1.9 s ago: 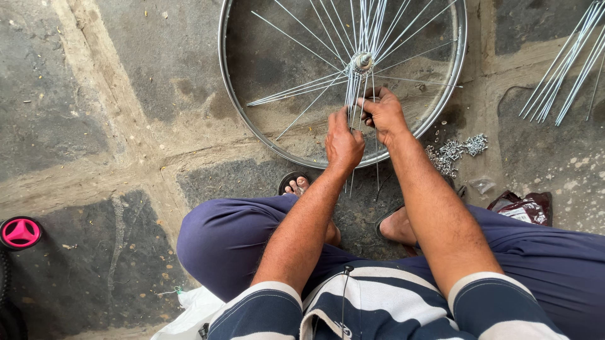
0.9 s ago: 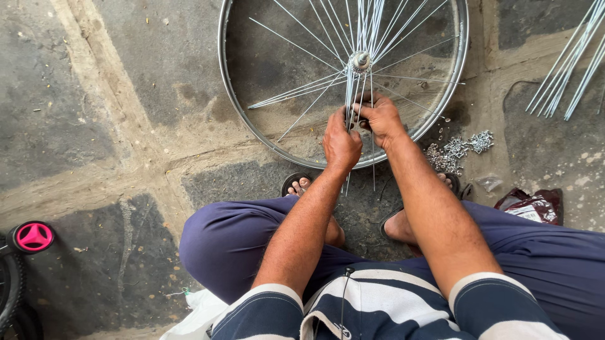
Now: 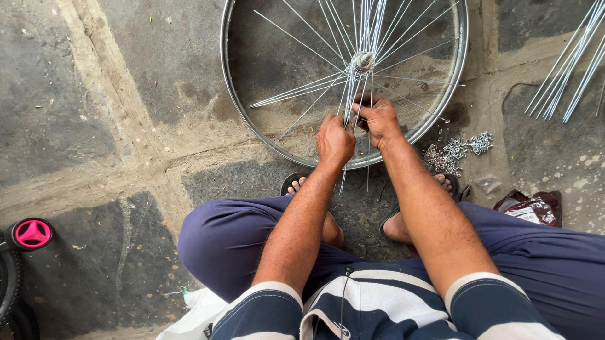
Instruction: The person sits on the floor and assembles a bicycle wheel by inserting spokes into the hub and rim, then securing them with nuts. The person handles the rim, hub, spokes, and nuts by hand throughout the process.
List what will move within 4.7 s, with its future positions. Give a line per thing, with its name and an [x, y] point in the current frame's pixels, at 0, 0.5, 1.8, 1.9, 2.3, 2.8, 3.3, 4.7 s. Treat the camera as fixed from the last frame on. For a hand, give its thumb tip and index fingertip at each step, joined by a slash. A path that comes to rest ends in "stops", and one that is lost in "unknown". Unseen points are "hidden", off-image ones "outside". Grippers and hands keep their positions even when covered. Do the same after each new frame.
silver bicycle rim: [345, 45] [345, 45] [345, 45] [345, 45] [342, 42] [386, 57] [356, 128] [363, 128]
wheel hub with spokes: [362, 62] [361, 61] [359, 57] [360, 60] [356, 60] [346, 57] [329, 102] [330, 112]
left hand: [351, 124]/[345, 125] [358, 120]/[351, 117] [367, 123]/[370, 129] [371, 123]/[375, 130] [379, 133]/[364, 119] [378, 128]/[361, 112] [383, 133]/[363, 113] [381, 145]/[363, 132]
right hand: [353, 105]/[357, 99] [356, 105]/[352, 100] [367, 92]/[351, 100] [369, 91]/[351, 102] [404, 127]/[425, 127] [477, 119]/[480, 125] [483, 138]/[484, 135] [485, 119]/[477, 125]

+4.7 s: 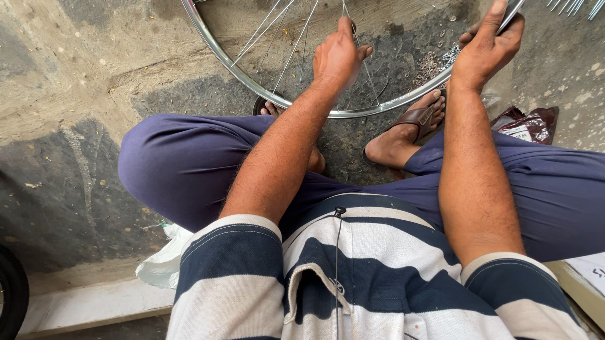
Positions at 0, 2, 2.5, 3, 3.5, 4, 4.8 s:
silver bicycle rim: [350, 24] outside outside outside outside outside outside
wheel hub with spokes: [307, 3] outside outside outside outside outside outside
handful of small spoke nuts: hidden hidden [447, 58] [432, 65] [454, 64] [450, 68] [467, 43]
left hand: [370, 49]/[350, 31] [373, 67]/[391, 47] [356, 57]/[385, 25] [379, 48]/[407, 14] [384, 45]/[410, 17] [388, 46]/[409, 19] [385, 52]/[412, 22]
right hand: [503, 6]/[490, 18] outside [426, 82]/[423, 75] [419, 81]/[422, 77] [446, 78]/[448, 68] [451, 65]/[453, 59] [474, 46]/[465, 43]

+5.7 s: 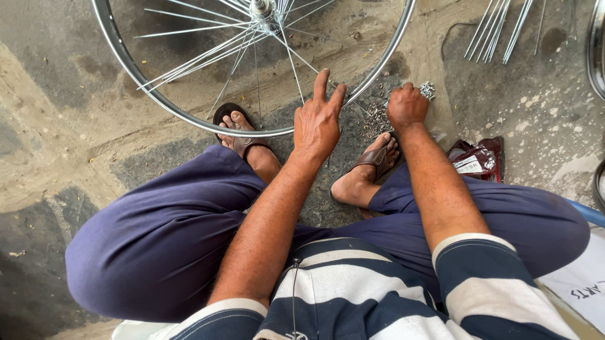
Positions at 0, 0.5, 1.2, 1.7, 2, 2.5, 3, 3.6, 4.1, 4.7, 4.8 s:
silver bicycle rim: [253, 25] [254, 26] [252, 11] outside outside outside [264, 3] [264, 8] [264, 12] stops
handful of small spoke nuts: [401, 92] [397, 90] [401, 84] [364, 112] [352, 101] [359, 103] stops
left hand: [323, 110]/[340, 85] [324, 109]/[340, 84] [329, 107]/[344, 84] [336, 107]/[352, 108] [347, 110]/[349, 102] [351, 105]/[350, 100] [352, 104]/[351, 99] [349, 105]/[352, 100] stops
right hand: [399, 95]/[401, 97] [399, 101]/[400, 100] [402, 80]/[400, 81] [364, 110]/[365, 109] [357, 102]/[354, 102] [359, 108]/[360, 103] [355, 112]/[358, 107] [355, 107]/[359, 105] [357, 112]/[358, 104] [354, 112]/[358, 111] [355, 111]/[360, 109]

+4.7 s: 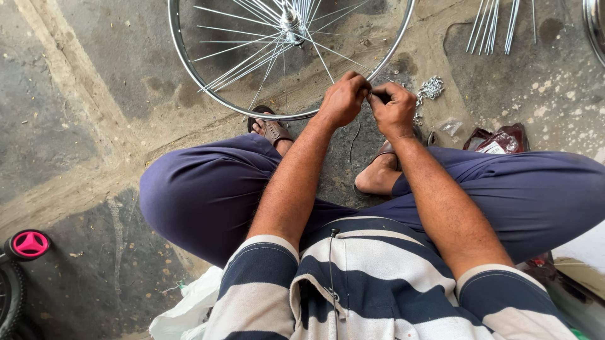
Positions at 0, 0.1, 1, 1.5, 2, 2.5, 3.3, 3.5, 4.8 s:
silver bicycle rim: [291, 22] [292, 22] [287, 25] [287, 27] [288, 28] [289, 31] [287, 35] stops
handful of small spoke nuts: [372, 91] [372, 92] [395, 84] [394, 84] [393, 84] [397, 83] [398, 84] [400, 82] [406, 93]
left hand: [366, 92]/[367, 89] [364, 93]/[368, 89] [355, 95]/[364, 80] [355, 95]/[363, 79] [356, 94]/[364, 80] [356, 94]/[365, 79] [356, 93]/[364, 77] [356, 93]/[364, 77] [363, 100]/[358, 74]
right hand: [370, 94]/[373, 92] [371, 95]/[376, 93] [399, 86]/[400, 80] [398, 85]/[400, 80] [399, 86]/[400, 80] [402, 75]/[396, 88] [400, 75]/[399, 85] [400, 76]/[397, 87] [408, 94]/[406, 87]

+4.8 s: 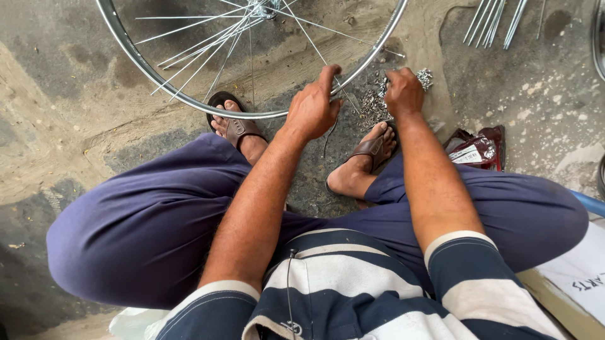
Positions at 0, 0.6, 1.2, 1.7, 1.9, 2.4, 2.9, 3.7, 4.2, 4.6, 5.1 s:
silver bicycle rim: [251, 17] [253, 29] [254, 32] [249, 29] [246, 27] [245, 27] [248, 28] [248, 30] [248, 26] [247, 24] [248, 20]
wheel hub with spokes: [263, 4] [261, 18] [252, 22] [260, 17] [262, 16] [261, 16] [263, 18] [262, 20] [262, 17] stops
handful of small spoke nuts: [389, 81] [384, 85] [375, 96] [378, 98] [373, 103] [361, 104] [359, 99] [360, 100] [360, 98] [359, 97] [362, 106]
left hand: [339, 104]/[335, 71] [336, 99]/[341, 87] [339, 99]/[346, 96] [343, 107]/[349, 101] [357, 113]/[355, 102] [356, 102]/[351, 94] [354, 109]/[350, 97] [353, 110]/[351, 97] [352, 107]/[351, 95] [352, 101]/[350, 94] [349, 94]/[347, 90]
right hand: [391, 83]/[390, 74] [382, 82]/[384, 80] [376, 94]/[375, 95] [377, 98]/[377, 95] [374, 103]/[374, 101] [364, 108]/[363, 101] [360, 98]/[357, 96] [364, 97]/[359, 99] [362, 95]/[358, 99] [361, 94]/[359, 99] [362, 110]/[364, 107]

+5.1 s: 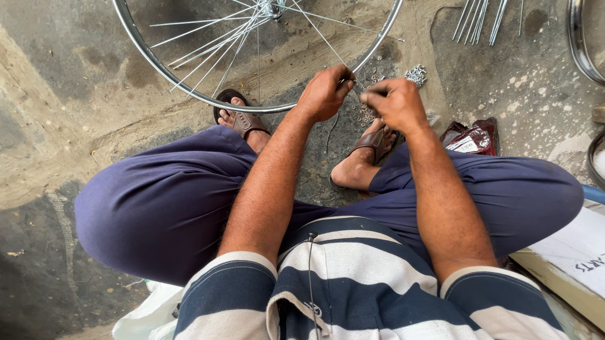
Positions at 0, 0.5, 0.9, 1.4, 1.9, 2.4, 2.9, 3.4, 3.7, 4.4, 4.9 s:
silver bicycle rim: [257, 15] [258, 17] [259, 16] [255, 21] [257, 19] [257, 15] [256, 16] [257, 18] [259, 18] outside outside
wheel hub with spokes: [270, 8] [270, 8] [273, 8] [270, 11] [271, 10] [270, 8] [269, 9] [269, 9] [270, 8] [265, 0] outside
handful of small spoke nuts: [364, 95] [358, 87] [374, 92] [373, 99] [372, 98] [367, 92] [373, 93] [377, 92] [379, 88] [361, 86] hidden
left hand: [352, 83]/[350, 80] [353, 84]/[349, 83] [348, 87]/[349, 68] [343, 84]/[350, 63] [344, 84]/[351, 63] [343, 84]/[350, 63] [343, 84]/[350, 64] [343, 84]/[350, 65] [343, 84]/[351, 63] [349, 92]/[347, 73] [222, 26]/[229, 12]
right hand: [364, 98]/[366, 96] [359, 88]/[361, 81] [371, 94]/[372, 88] [371, 100]/[384, 91] [370, 99]/[382, 91] [371, 93]/[380, 82] [373, 90]/[377, 85] [375, 92]/[376, 87] [376, 89]/[375, 89] [361, 79]/[363, 71] [368, 79]/[374, 75]

